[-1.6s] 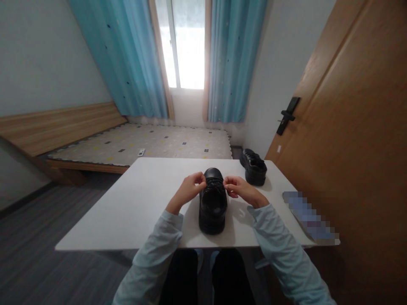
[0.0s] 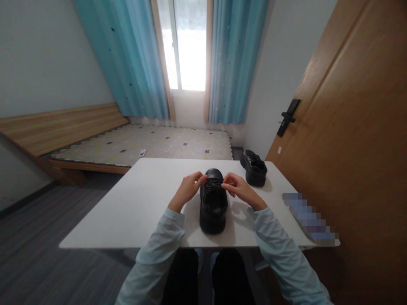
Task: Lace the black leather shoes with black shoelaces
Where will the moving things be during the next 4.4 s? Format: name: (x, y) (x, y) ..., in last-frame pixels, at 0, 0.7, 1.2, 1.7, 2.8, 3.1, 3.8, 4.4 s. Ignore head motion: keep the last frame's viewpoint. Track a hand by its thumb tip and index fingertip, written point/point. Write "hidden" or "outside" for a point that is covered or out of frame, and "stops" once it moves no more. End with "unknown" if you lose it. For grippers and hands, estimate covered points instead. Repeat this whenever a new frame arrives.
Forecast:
black leather shoe: (214, 201) (212, 201) (222, 182) (230, 172) (233, 167) stops
black shoelace: (214, 183) (212, 185) (223, 171) (232, 159) (235, 156) stops
left hand: (207, 177)/(204, 184) (201, 184)/(201, 186) (200, 186)/(199, 188) (199, 187)/(199, 189) (200, 187)/(199, 189) (200, 187)/(199, 189) (204, 189)/(204, 190) (207, 193)/(208, 196)
right hand: (221, 185)/(226, 185) (210, 220)/(212, 214) (225, 192)/(226, 189) (232, 177)/(233, 174) (235, 172)/(237, 167) (233, 174)/(237, 162) (216, 196)/(214, 197) (225, 182)/(221, 179)

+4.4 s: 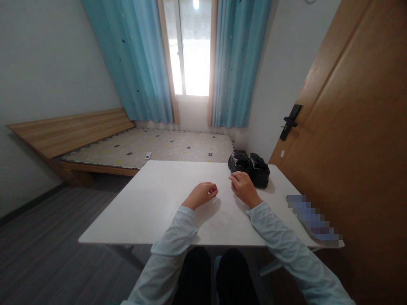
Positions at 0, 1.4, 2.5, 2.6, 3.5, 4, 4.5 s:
black leather shoe: (239, 165) (228, 178) (217, 193) stops
black shoelace: (240, 158) (230, 168) (220, 179) (220, 179) (217, 179) (220, 180) (224, 178)
left hand: (216, 192)/(217, 194) (214, 182)/(215, 184) (216, 184)/(218, 178) stops
right hand: (232, 182)/(229, 179) (230, 193)/(226, 181) (219, 216)/(216, 198) (219, 214)/(216, 198) (220, 182)/(222, 183) (222, 182)/(224, 186) (233, 176)/(236, 179)

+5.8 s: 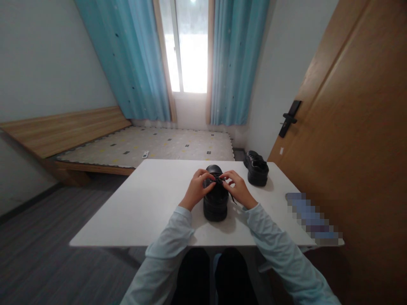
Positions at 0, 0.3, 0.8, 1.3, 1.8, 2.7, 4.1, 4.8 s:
left hand: (214, 183)/(214, 178) (214, 183)/(216, 181) (215, 185)/(216, 183) (211, 182)/(213, 182) (211, 184)/(213, 181) (184, 166)/(187, 166) (217, 182)/(218, 178) (216, 182)/(216, 178)
right hand: (223, 182)/(219, 179) (223, 182)/(217, 178) (223, 181)/(217, 180) (223, 181)/(216, 179) (221, 181)/(221, 181) (236, 169)/(234, 174) (220, 172)/(222, 173) (227, 169)/(226, 162)

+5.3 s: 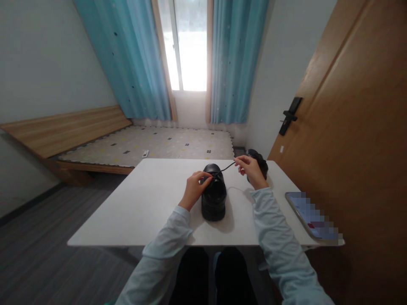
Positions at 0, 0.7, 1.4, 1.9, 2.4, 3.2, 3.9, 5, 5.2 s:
black shoelace: (221, 171) (214, 177) (214, 175) (212, 175) (209, 171) (210, 171) (214, 173) (219, 174) (220, 174)
left hand: (211, 178)/(212, 178) (211, 177)/(210, 178) (218, 175)/(215, 170) (214, 177)/(210, 170) (200, 167)/(202, 164) (201, 164)/(207, 159) (208, 166)/(208, 169) (217, 180)/(212, 174) (217, 180)/(212, 174)
right hand: (235, 160)/(235, 162) (217, 185)/(214, 177) (217, 186)/(216, 176) (218, 185)/(215, 175) (219, 185)/(214, 171) (219, 185)/(215, 171) (219, 173)/(221, 174) (220, 173)/(222, 171) (221, 176)/(223, 171)

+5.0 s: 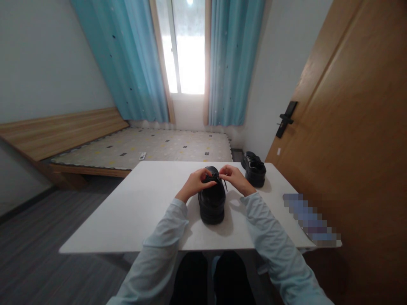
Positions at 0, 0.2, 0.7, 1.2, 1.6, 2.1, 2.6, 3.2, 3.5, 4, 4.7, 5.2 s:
left hand: (215, 183)/(211, 177) (215, 183)/(211, 177) (216, 184)/(211, 177) (216, 184)/(211, 178) (215, 183)/(211, 177) (215, 183)/(210, 178) (215, 183)/(210, 177) (211, 176)/(208, 176) (210, 179)/(207, 179) (208, 174)/(206, 176) (207, 173)/(203, 170) (206, 176)/(204, 173)
right hand: (219, 177)/(221, 174) (220, 179)/(222, 174) (223, 173)/(222, 169) (226, 177)/(222, 172) (226, 173)/(225, 171) (226, 170)/(227, 170) (225, 167)/(228, 169) (217, 180)/(222, 178) (215, 188)/(220, 173) (215, 188)/(218, 177) (215, 188)/(218, 177) (215, 188)/(219, 173)

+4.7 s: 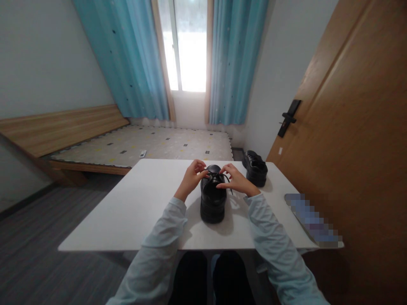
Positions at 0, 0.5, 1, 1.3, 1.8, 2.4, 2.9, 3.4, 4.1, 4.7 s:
black shoelace: (212, 175) (212, 175) (212, 175) (211, 174) (212, 173) (219, 176) (221, 174) (224, 174) stops
left hand: (209, 171)/(204, 168) (208, 174)/(206, 171) (208, 176)/(203, 179) (201, 165)/(196, 168) (202, 171)/(203, 168) (216, 181)/(213, 174) stops
right hand: (216, 187)/(220, 176) (216, 187)/(220, 172) (218, 188)/(218, 169) (218, 188)/(220, 167) (218, 187)/(220, 171) (220, 175)/(223, 176) (221, 168)/(223, 171) (228, 171)/(228, 165) (232, 163)/(234, 163) (233, 162)/(233, 162)

